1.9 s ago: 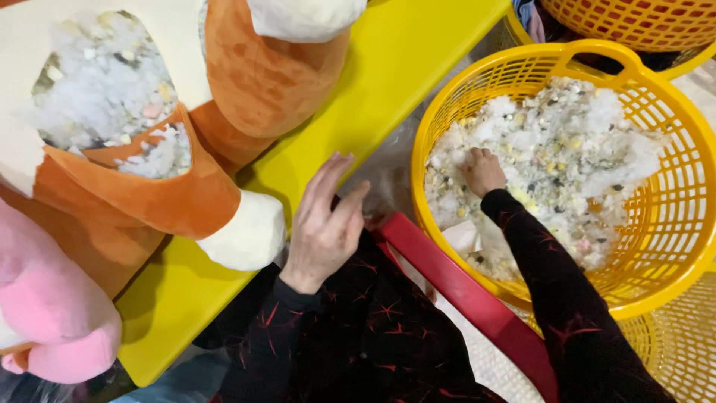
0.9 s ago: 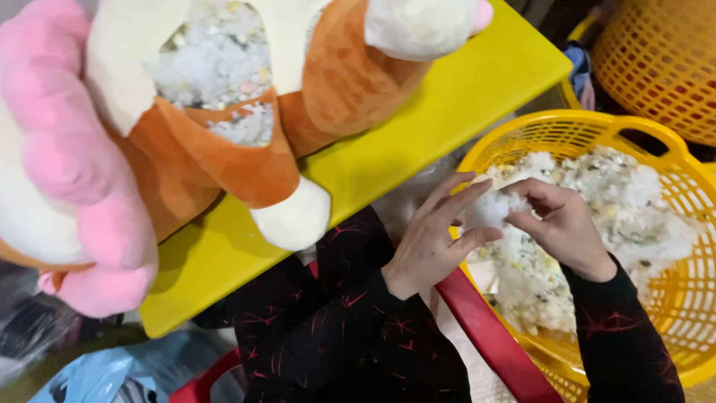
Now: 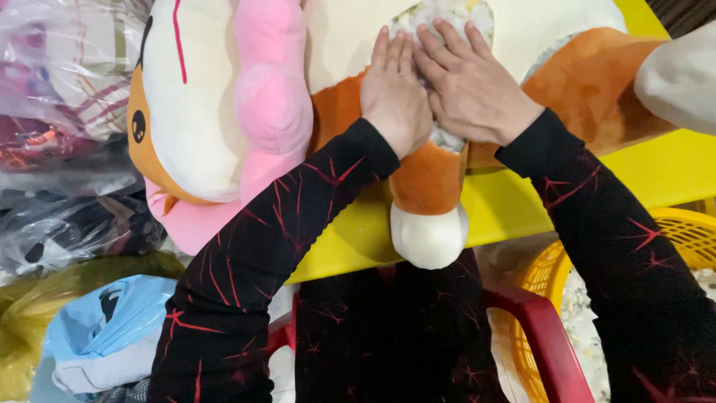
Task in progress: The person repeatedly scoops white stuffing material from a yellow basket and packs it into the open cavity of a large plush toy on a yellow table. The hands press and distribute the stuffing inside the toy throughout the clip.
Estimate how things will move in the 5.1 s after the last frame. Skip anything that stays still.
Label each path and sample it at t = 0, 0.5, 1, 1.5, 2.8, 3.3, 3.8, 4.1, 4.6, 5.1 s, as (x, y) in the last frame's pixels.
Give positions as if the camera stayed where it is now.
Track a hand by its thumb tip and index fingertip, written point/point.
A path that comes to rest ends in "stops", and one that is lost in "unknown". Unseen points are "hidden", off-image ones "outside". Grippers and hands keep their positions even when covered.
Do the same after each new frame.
large orange and white plush toy with pink mane: (392, 84) (387, 79) (391, 82) (407, 90) (407, 96) (395, 98) stops
left hand: (424, 96)/(413, 53) (427, 89)/(411, 72) (420, 73)/(420, 64) (439, 77)/(435, 53) (430, 90)/(400, 54) (466, 83)/(467, 37) (701, 374)/outside (705, 368)/outside (689, 362)/outside outside
right hand: (430, 91)/(417, 40) (452, 85)/(460, 83) (477, 62)/(468, 28) (459, 75)/(465, 61) (430, 86)/(452, 44) (674, 242)/(695, 212) outside outside outside outside

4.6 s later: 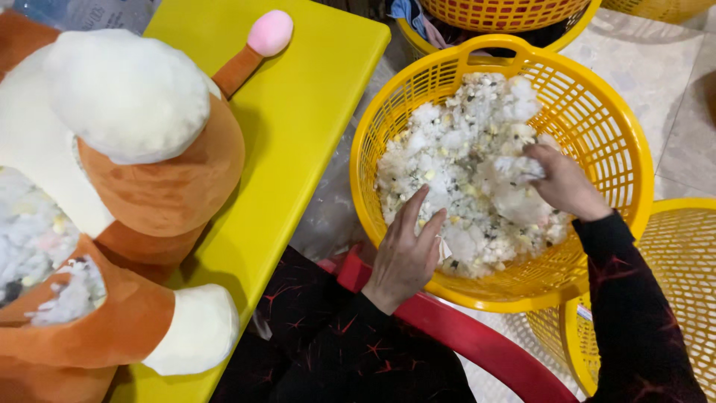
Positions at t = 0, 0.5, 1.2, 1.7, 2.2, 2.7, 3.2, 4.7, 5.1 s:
large orange and white plush toy with pink mane: (73, 246) (73, 246) (73, 246) (54, 240) (89, 215) (81, 220) (115, 202) (123, 182) (68, 250)
clump of white stuffing: (517, 179) (519, 175) outside outside hidden hidden hidden hidden hidden
left hand: (437, 240)/(443, 210) (451, 250)/(417, 196) outside outside (8, 271)/(12, 292) outside (38, 247)/(25, 226) outside (171, 285)/(137, 270)
right hand: (529, 182)/(526, 156) (523, 177)/(521, 146) outside outside (57, 256)/(100, 223) (32, 287)/(44, 266) (28, 235)/(96, 204) outside/(15, 193) (391, 170)/(374, 133)

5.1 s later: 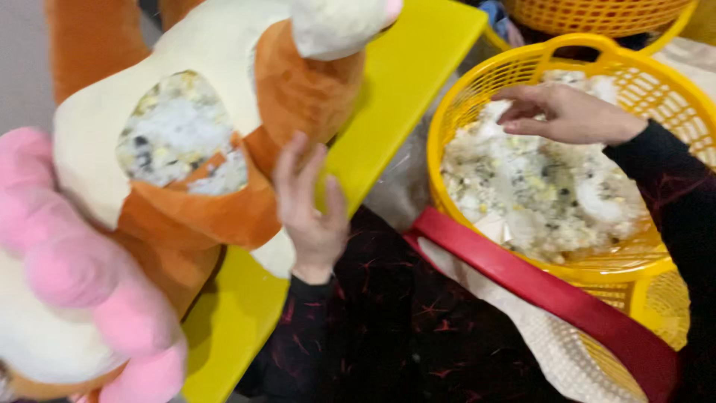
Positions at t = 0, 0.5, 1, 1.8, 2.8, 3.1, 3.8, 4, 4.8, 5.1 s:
large orange and white plush toy with pink mane: (173, 179) (173, 179) (173, 179) (173, 179) (222, 147) (230, 152) (231, 155) (230, 155) (215, 148) (225, 146)
clump of white stuffing: hidden (588, 166) (563, 177) (524, 153) (162, 127) (183, 132) hidden hidden hidden hidden
left hand: (330, 180)/(320, 155) (553, 232)/(563, 207) (547, 218)/(544, 181) (473, 150)/(505, 148) (154, 131)/(104, 101) (174, 165)/(169, 140) (199, 168)/(204, 181) (198, 171)/(201, 183) (179, 154)/(175, 130) (204, 140)/(199, 119)
right hand: (511, 129)/(495, 99) (580, 187)/(629, 151) (578, 183)/(574, 177) (542, 169)/(553, 128) (191, 126)/(153, 99) (207, 120)/(169, 106) (226, 150)/(272, 133) (225, 147)/(270, 132) (207, 125)/(197, 103) (210, 117)/(225, 103)

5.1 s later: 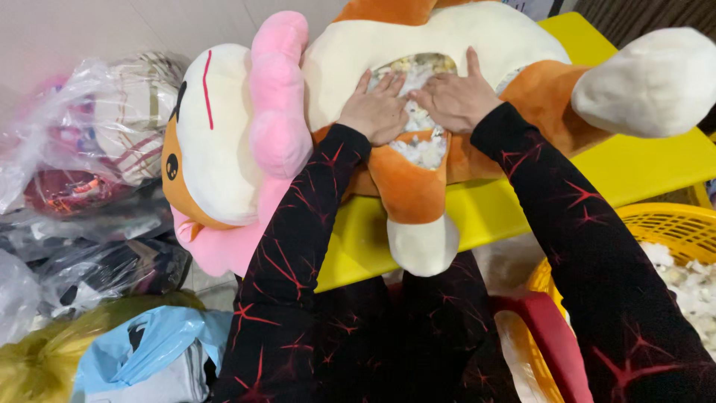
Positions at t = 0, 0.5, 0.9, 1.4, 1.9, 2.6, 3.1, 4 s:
large orange and white plush toy with pink mane: (392, 123) (360, 133) (360, 133) (360, 133) (360, 133) (360, 133) (380, 125) (375, 134)
clump of white stuffing: hidden hidden hidden (618, 367) (682, 357) (511, 163) (380, 105) hidden
left hand: (401, 111)/(403, 92) (429, 134)/(439, 103) (647, 343)/(667, 331) (622, 379)/(635, 360) (652, 373)/(651, 331) (496, 197)/(504, 155) (369, 99)/(373, 92) (379, 135)/(364, 141)
right hand: (419, 97)/(428, 91) (564, 213)/(551, 189) (695, 357)/(698, 352) (620, 379)/(612, 363) (682, 378)/(672, 369) (520, 179)/(514, 165) (394, 116)/(388, 95) (429, 121)/(421, 90)

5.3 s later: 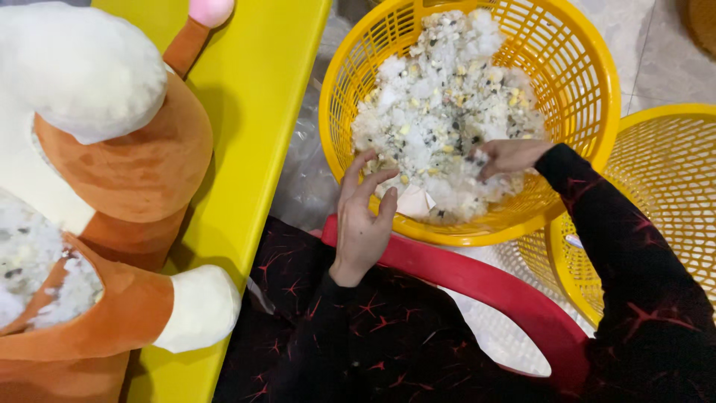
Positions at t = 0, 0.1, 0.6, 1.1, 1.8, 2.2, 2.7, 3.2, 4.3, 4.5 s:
large orange and white plush toy with pink mane: (73, 229) (73, 229) (73, 229) (73, 229) (73, 229) outside (14, 264) (26, 251) (5, 262) outside
clump of white stuffing: (474, 168) (484, 152) (454, 141) (460, 131) (140, 211) outside hidden hidden hidden hidden
left hand: (393, 192)/(393, 171) (400, 192)/(394, 168) (414, 143)/(425, 115) (436, 133)/(439, 124) (147, 222)/(99, 178) outside outside outside outside outside
right hand: (482, 182)/(472, 158) (491, 162)/(485, 142) (454, 157)/(455, 119) (471, 179)/(470, 122) (203, 270)/(143, 150) outside outside outside/(31, 236) (7, 269)/(40, 233) outside/(10, 242)

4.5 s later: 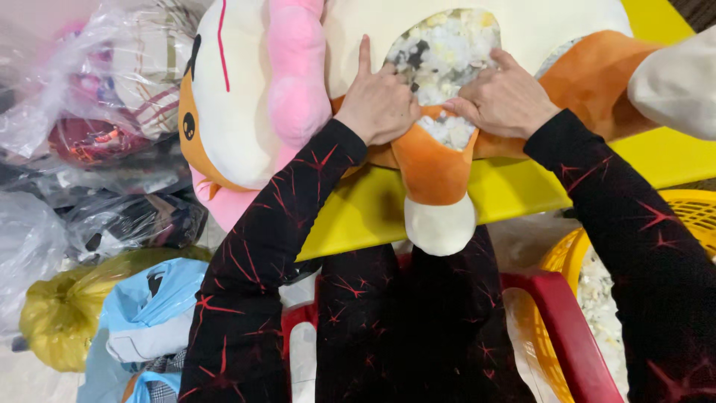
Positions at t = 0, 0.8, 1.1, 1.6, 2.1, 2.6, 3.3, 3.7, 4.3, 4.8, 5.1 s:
large orange and white plush toy with pink mane: (414, 95) (418, 88) (420, 91) (378, 109) (378, 109) (378, 109) (378, 109) (378, 109) (419, 102) (416, 97) (424, 104)
clump of white stuffing: hidden hidden hidden hidden (651, 399) (640, 387) (712, 367) (627, 202) (461, 61) hidden hidden
left hand: (415, 101)/(394, 107) (438, 75)/(421, 50) (435, 72)/(421, 38) (595, 222)/(636, 194) outside/(695, 400) outside/(686, 387) (640, 290)/(658, 315) (586, 213)/(559, 155) (438, 86)/(437, 72) (408, 89)/(399, 84) (428, 106)/(444, 56)
right hand: (447, 103)/(465, 101) (451, 74)/(461, 57) (450, 76)/(451, 58) outside (650, 400)/(676, 379) (645, 400)/(632, 381) outside (650, 223)/(639, 179) (478, 73)/(475, 43) (459, 92)/(491, 104) (476, 99)/(480, 74)

